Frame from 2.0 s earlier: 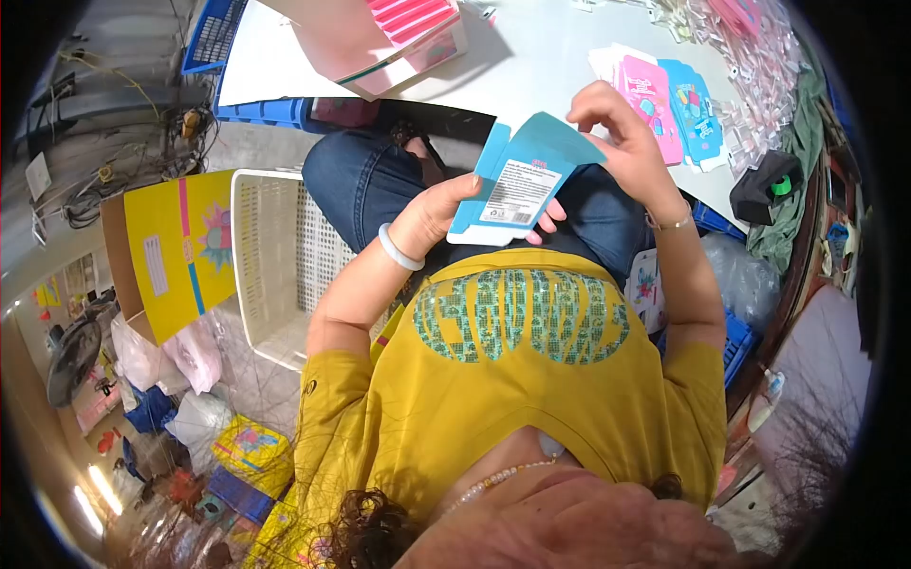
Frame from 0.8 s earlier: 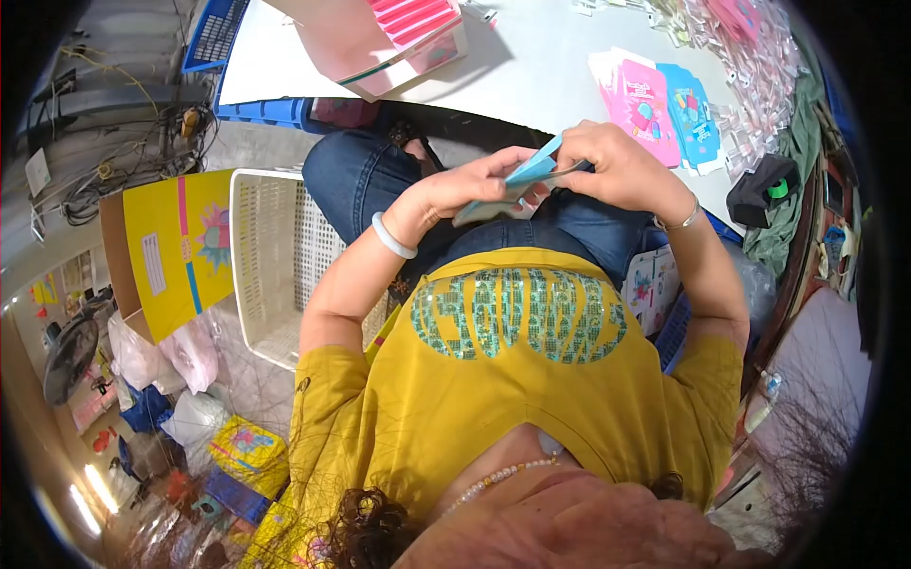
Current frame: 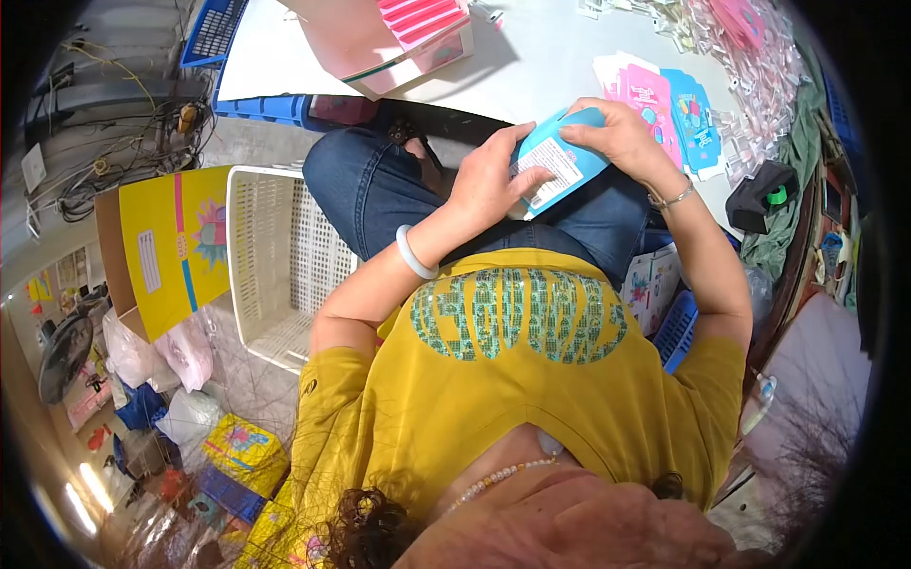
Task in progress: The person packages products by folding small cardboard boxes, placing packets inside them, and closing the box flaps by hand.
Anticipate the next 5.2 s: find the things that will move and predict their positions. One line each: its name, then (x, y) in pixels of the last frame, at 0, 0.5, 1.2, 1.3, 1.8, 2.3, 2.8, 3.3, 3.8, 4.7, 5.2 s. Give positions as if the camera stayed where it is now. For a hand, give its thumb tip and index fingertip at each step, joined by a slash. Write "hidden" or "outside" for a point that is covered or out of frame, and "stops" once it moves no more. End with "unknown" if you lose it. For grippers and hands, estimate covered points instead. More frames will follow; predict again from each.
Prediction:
small blue cardboard box: (557, 162) (524, 126) (543, 177) (541, 181) (547, 188) (547, 189) (549, 200) (554, 207) (542, 198) (536, 197) (543, 175)
left hand: (547, 170)/(531, 133) (505, 126)/(505, 118) (526, 202)/(514, 139) (525, 205)/(512, 143) (523, 187)/(510, 155) (531, 188)/(533, 159) (532, 200)/(538, 172) (534, 202)/(536, 170) (532, 192)/(528, 165) (521, 174)/(521, 173) (529, 150)/(513, 128)
right hand: (562, 134)/(562, 132) (542, 144)/(542, 139) (568, 178)/(569, 146) (571, 182)/(570, 156) (583, 146)/(581, 165) (577, 125)/(560, 147) (556, 141)/(553, 156) (557, 162)/(563, 163) (564, 184)/(561, 158) (553, 177)/(557, 174) (566, 154)/(574, 159)

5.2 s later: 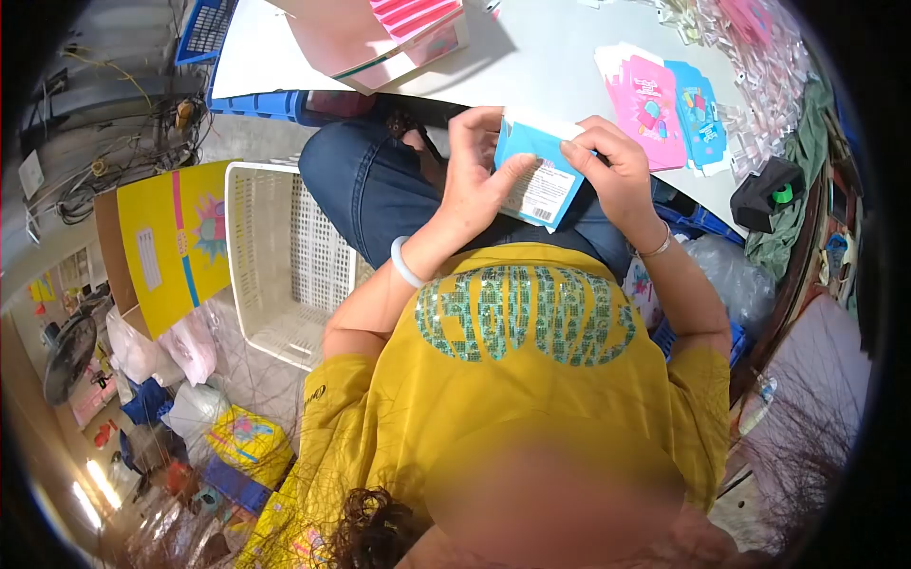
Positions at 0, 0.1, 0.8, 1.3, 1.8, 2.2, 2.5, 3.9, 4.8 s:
small blue cardboard box: (539, 174) (532, 165) (528, 191) (540, 185) (548, 204) (522, 193) (526, 192) (523, 206) (522, 201)
left hand: (526, 148)/(509, 125) (522, 144)/(508, 122) (529, 149)/(539, 146) (533, 202)/(525, 161) (521, 214)/(513, 179) (504, 190)/(493, 161) (501, 181)/(494, 166) (512, 202)/(506, 164) (497, 175)/(500, 168)
right hand: (564, 152)/(573, 157) (563, 149)/(571, 150) (575, 162)/(550, 144) (575, 176)/(570, 167) (548, 182)/(556, 184) (573, 160)/(560, 155) (558, 157)/(551, 156) (542, 163)/(551, 182) (539, 162)/(545, 173)

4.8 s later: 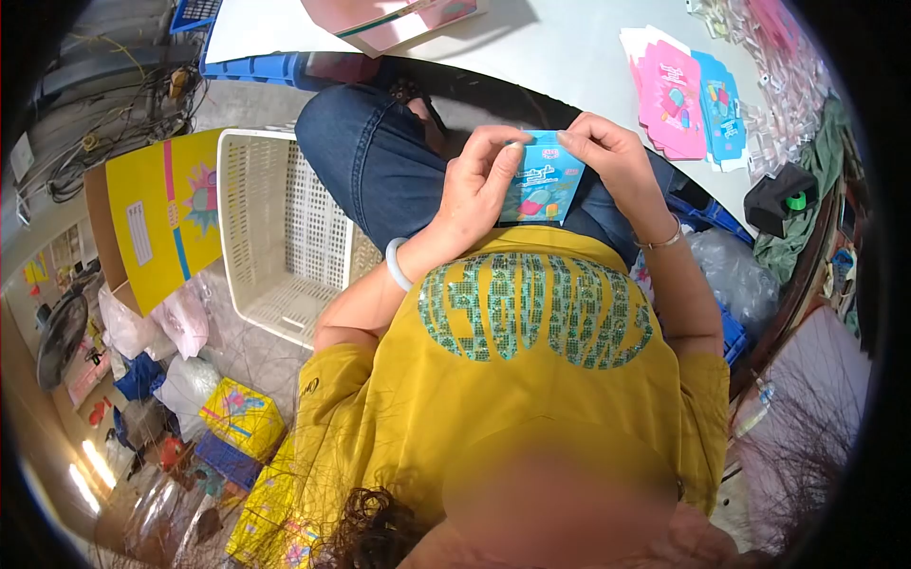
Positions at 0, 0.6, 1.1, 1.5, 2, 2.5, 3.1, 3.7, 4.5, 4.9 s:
left hand: (518, 148)/(521, 141) (514, 158)/(503, 133) (510, 165)/(506, 135) (521, 184)/(514, 146) (528, 190)/(528, 145) (532, 185)/(498, 129) (533, 191)/(509, 130) (537, 200)/(522, 141) stops
right hand: (563, 138)/(567, 151) (549, 152)/(552, 134) (548, 163)/(543, 144) (553, 180)/(536, 161) (560, 182)/(556, 163) (564, 163)/(564, 139) (569, 162)/(572, 144) (573, 165)/(577, 158) (571, 178)/(574, 172) (567, 154)/(562, 150)

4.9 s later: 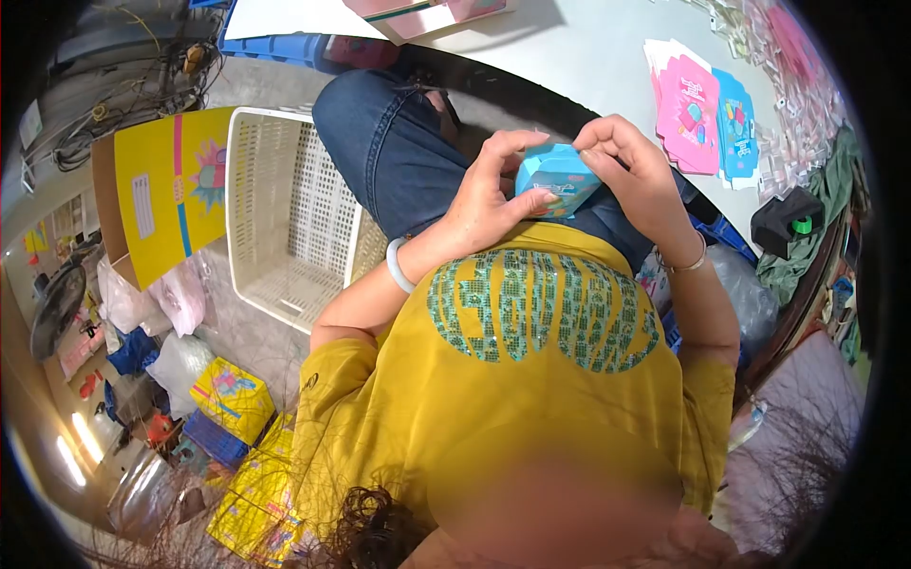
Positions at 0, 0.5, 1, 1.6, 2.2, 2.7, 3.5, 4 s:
small blue cardboard box: (558, 182) (559, 180) (553, 182) (548, 185) (548, 187) (567, 140) (569, 153) (561, 131)
left hand: (551, 198)/(537, 138) (546, 205)/(549, 169) (540, 206)/(534, 168) (529, 171)/(516, 142) (530, 171)/(529, 147) (470, 131)/(500, 92) (521, 142)/(582, 146) (509, 88)/(577, 118)
right hand: (587, 156)/(583, 152) (590, 178)/(589, 166) (584, 184)/(586, 168) (563, 169)/(574, 140) (575, 175)/(571, 164) (600, 184)/(606, 176) (590, 91)/(591, 111) (626, 109)/(616, 100)

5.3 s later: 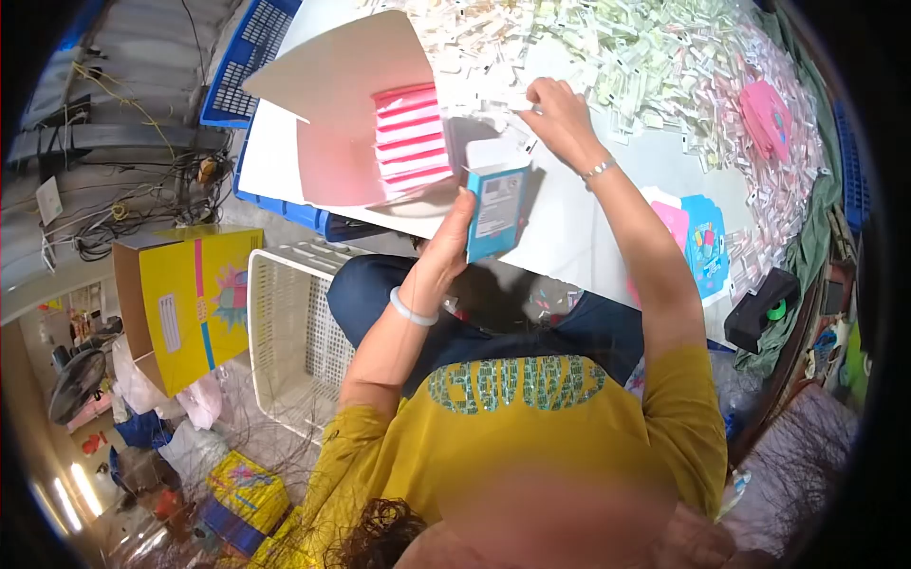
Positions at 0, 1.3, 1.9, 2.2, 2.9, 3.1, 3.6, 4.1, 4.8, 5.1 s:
small blue cardboard box: (495, 202) (479, 185) (488, 181) (515, 183) (541, 204) (548, 221) (568, 334) (558, 350) (559, 350) (548, 353)
handful of small white packets: hidden (532, 93) hidden hidden (746, 214) (766, 205) (631, 302) (623, 352) (594, 353) (568, 340)
left hand: (460, 186)/(506, 187) (417, 175)/(496, 151) (422, 175)/(503, 148) (461, 169)/(530, 151) (493, 178)/(558, 177) (498, 184)/(568, 196) (536, 288)/(602, 300) (512, 325)/(594, 312) (506, 347)/(590, 305) (498, 349)/(581, 308)
right hand: (525, 112)/(537, 103) (545, 88)/(534, 73) (701, 488)/(676, 490) (722, 505)/(699, 518) (734, 213)/(754, 213) (754, 191)/(758, 195) (638, 291)/(614, 276) (609, 366)/(586, 340) (583, 375)/(576, 312) (586, 344)/(589, 334)

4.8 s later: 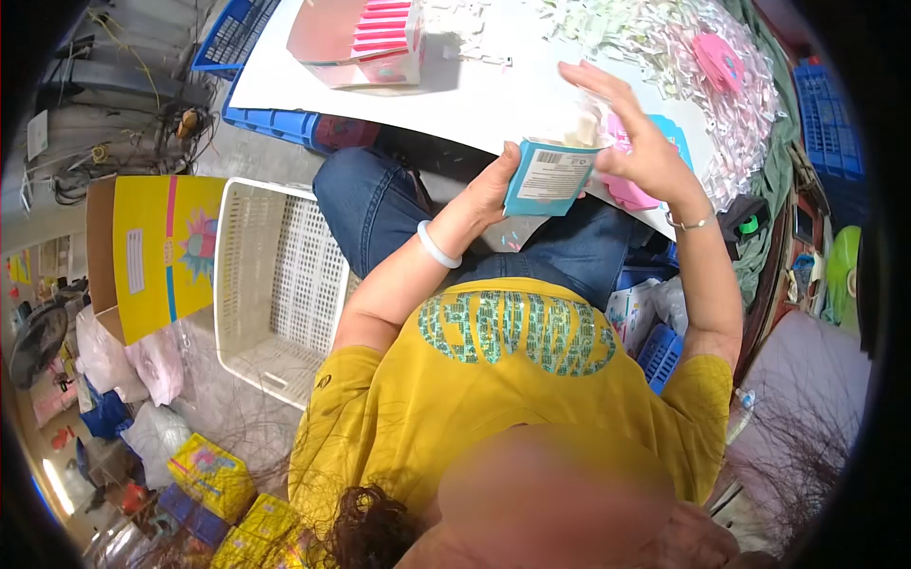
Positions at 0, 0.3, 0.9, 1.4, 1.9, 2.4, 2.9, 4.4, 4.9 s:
small blue cardboard box: (551, 175) (541, 182) (524, 196) (515, 209) (514, 229) (519, 238) (516, 234) (518, 247) (517, 251)
handful of small white packets: (587, 128) (559, 137) hidden hidden hidden hidden hidden hidden hidden
left hand: (503, 143)/(572, 150) (495, 151)/(564, 155) (481, 167)/(550, 172) (479, 177)/(539, 183) (475, 203)/(533, 212) (500, 228)/(500, 193) (491, 226)/(501, 198) (507, 215)/(506, 215) (505, 242)/(504, 227)
right hand: (581, 145)/(563, 97) (577, 135)/(578, 132) (560, 168)/(569, 163) (547, 199)/(535, 179) (528, 217)/(528, 206) (537, 203)/(531, 199) (545, 220)/(548, 196) (534, 215)/(533, 214) (540, 240)/(535, 221)

